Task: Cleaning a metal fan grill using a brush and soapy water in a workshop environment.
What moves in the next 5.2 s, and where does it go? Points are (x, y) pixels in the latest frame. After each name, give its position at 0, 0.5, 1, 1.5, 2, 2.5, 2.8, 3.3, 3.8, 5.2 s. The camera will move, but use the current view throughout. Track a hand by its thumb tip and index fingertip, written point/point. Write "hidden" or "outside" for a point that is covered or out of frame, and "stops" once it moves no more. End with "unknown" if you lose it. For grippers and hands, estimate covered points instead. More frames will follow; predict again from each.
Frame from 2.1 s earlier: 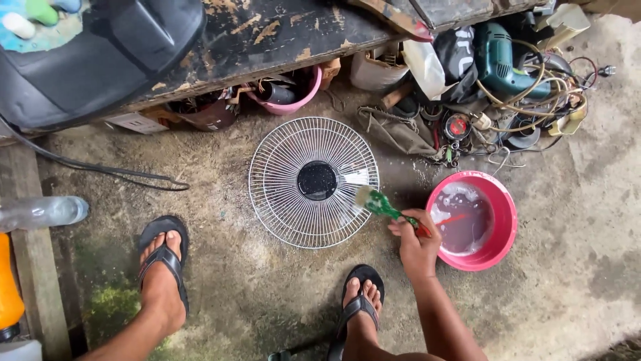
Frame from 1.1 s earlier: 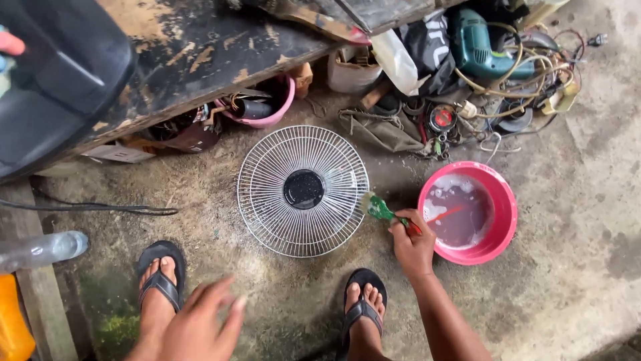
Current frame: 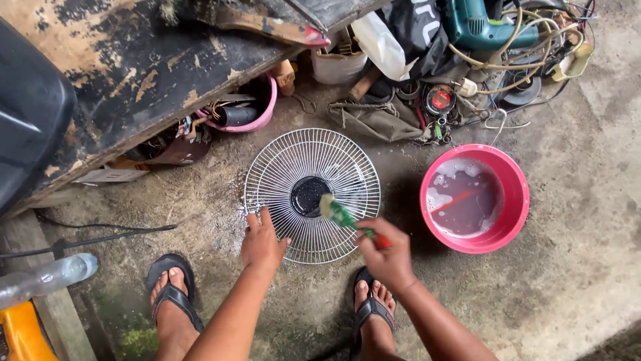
white round wire fan grill: (311, 196) (311, 199) (297, 188) (315, 196) (316, 196) (317, 195) (314, 195) stops
green paintbrush with red handle tip: (351, 222) (374, 224) (371, 212) (352, 211) (302, 232) (320, 221) (326, 205) (330, 208) (332, 240) (338, 229)
left hand: (290, 244)/(263, 211) (288, 254)/(263, 211) (290, 250)/(257, 214) (309, 262)/(282, 229) (305, 266)/(282, 231) (309, 272)/(283, 233) (308, 272)/(282, 232) (304, 268)/(281, 233) (304, 262)/(282, 227) (303, 264)/(282, 228)
right hand: (370, 236)/(362, 226) (377, 236)/(372, 229) (378, 231)/(371, 223) (362, 225)/(355, 218) (310, 258)/(311, 261) (338, 254)/(334, 248) (335, 246)/(326, 239) (336, 258)/(327, 250) (351, 265)/(338, 262) (352, 258)/(348, 256)

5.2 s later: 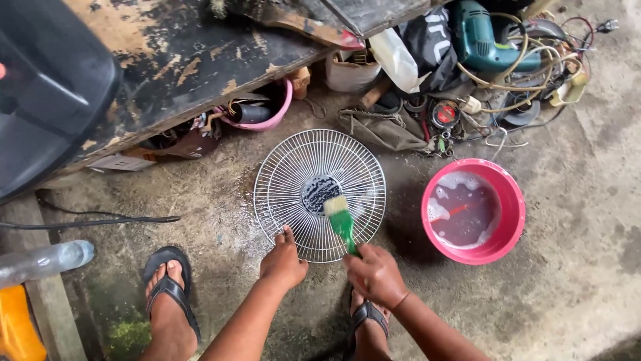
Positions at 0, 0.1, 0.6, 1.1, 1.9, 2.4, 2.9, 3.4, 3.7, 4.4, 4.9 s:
green paintbrush with red handle tip: (345, 230) (376, 201) (376, 188) (304, 244) (369, 189) (352, 188) (303, 173) (279, 192) (270, 196) (295, 214) (296, 171)
left hand: (305, 262)/(287, 225) (307, 263)/(288, 229) (310, 259)/(288, 231) (312, 280)/(292, 247) (312, 291)/(297, 249) (311, 288)/(296, 244) (299, 280)/(305, 237) (300, 282)/(304, 238) (304, 281)/(305, 238) (299, 279)/(306, 239) (308, 279)/(306, 239)
right hand: (357, 258)/(352, 256) (363, 240)/(360, 232) (374, 221)/(363, 203) (326, 273)/(311, 260) (373, 218)/(363, 201) (355, 219)/(345, 204) (316, 196)/(304, 188) (305, 215)/(286, 210) (290, 215)/(271, 215) (316, 233)/(297, 230) (310, 196)/(296, 187)

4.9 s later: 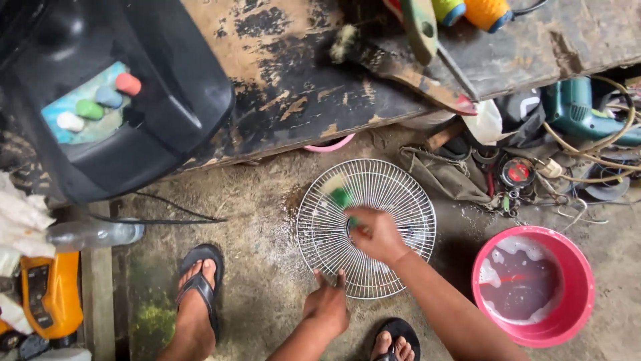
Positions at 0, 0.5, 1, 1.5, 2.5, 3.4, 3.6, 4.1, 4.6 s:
green paintbrush with red handle tip: (345, 202) (358, 205) (394, 193) (364, 208) (407, 239) (390, 201) (322, 252) (338, 205) (364, 291)
left hand: (337, 314)/(340, 271) (341, 314)/(341, 269) (344, 317)/(340, 270) (347, 308)/(339, 268) (343, 309)/(339, 268) (347, 316)/(340, 269) (348, 311)/(336, 273) (344, 309)/(339, 268) (336, 312)/(322, 273)
right hand: (355, 229)/(341, 218) (373, 224)/(362, 207) (402, 217)/(394, 205) (372, 232)/(369, 215) (419, 249)/(414, 239) (384, 227)/(380, 224) (346, 270)/(327, 277) (343, 224)/(331, 218) (389, 323)/(368, 312)

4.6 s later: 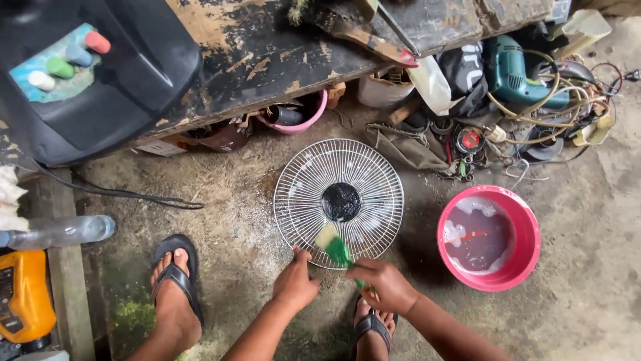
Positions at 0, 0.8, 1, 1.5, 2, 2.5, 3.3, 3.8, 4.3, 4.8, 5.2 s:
white round wire fan grill: (339, 204) (337, 202) (339, 202) (339, 202) (340, 205) (340, 200) (339, 200) (337, 201) (342, 198) (385, 210) (475, 234)
green paintbrush with red handle tip: (343, 256) (373, 262) (372, 273) (355, 274) (406, 246) (384, 263) (399, 268) (395, 266) (408, 258) (497, 251) (561, 281)
left hand: (318, 280)/(302, 246) (308, 285)/(310, 286) (309, 284)/(310, 286) (310, 279)/(312, 280) (312, 287)/(313, 267) (310, 271)/(302, 241) (301, 254)/(303, 243) (290, 252)/(287, 236) (292, 239)/(285, 237) (322, 241)/(328, 237) (419, 232)/(425, 234)
right hand: (367, 282)/(347, 273) (380, 290)/(371, 277) (383, 293)/(373, 283) (369, 293)/(360, 280) (408, 256)/(402, 249) (396, 276)/(388, 272) (405, 276)/(399, 273) (398, 276)/(392, 270) (412, 271)/(406, 265) (487, 267)/(488, 261) (571, 305)/(564, 295)

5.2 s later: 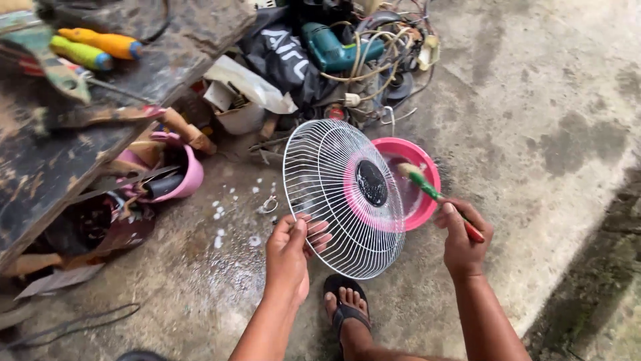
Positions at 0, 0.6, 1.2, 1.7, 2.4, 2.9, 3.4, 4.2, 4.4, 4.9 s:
white round wire fan grill: (346, 197) (366, 205) (365, 200) (391, 138) (388, 204) (380, 203) (374, 196) (354, 176) (360, 171) (389, 164)
green paintbrush with red handle tip: (433, 193) (420, 196) (440, 216) (444, 209) (516, 189) (427, 187) (418, 180) (423, 187) (418, 181) (403, 146)
left hand: (301, 222)/(308, 220) (316, 216)/(317, 210) (315, 209)/(317, 204) (340, 149)/(352, 151) (347, 243)/(371, 239) (327, 245)/(339, 239) (326, 236)/(299, 213) (312, 181)/(309, 153) (324, 169)/(323, 141) (368, 163)/(372, 134)
right hand: (448, 207)/(441, 202) (436, 206)/(428, 200) (461, 231)/(452, 221) (453, 214)/(453, 211) (532, 196)/(527, 197) (428, 192)/(429, 191) (418, 189)/(420, 188) (424, 194)/(427, 186) (422, 193)/(423, 185) (410, 153)/(409, 146)

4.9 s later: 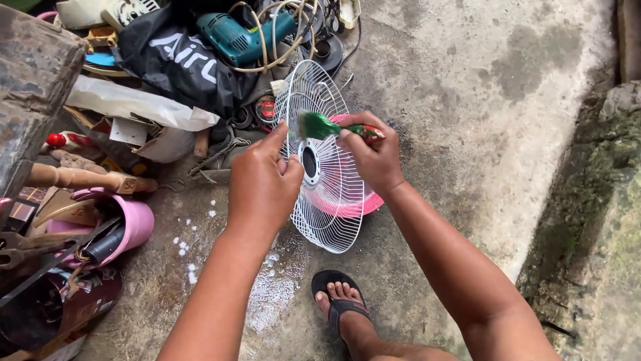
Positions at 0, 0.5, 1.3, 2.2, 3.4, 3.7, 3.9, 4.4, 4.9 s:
white round wire fan grill: (317, 158) (309, 168) (318, 158) (302, 163) (299, 171) (302, 168) (302, 162) (306, 168) (294, 173)
green paintbrush with red handle tip: (334, 128) (369, 163) (342, 161) (369, 162) (362, 199) (348, 215) (344, 215) (329, 116) (341, 233)
left hand: (292, 165)/(288, 131) (275, 168)/(268, 134) (271, 177)/(267, 141) (257, 176)/(253, 142) (244, 186)/(238, 153) (249, 189)/(241, 154) (248, 184)/(239, 150) (250, 190)/(244, 155) (236, 198)/(227, 165)
right hand: (344, 133)/(340, 126) (376, 165)/(373, 159) (359, 160)/(354, 153) (374, 172)/(370, 166) (369, 194)/(365, 189) (364, 210)/(359, 204) (366, 213)/(361, 206) (332, 126)/(326, 117) (354, 242)/(345, 242)

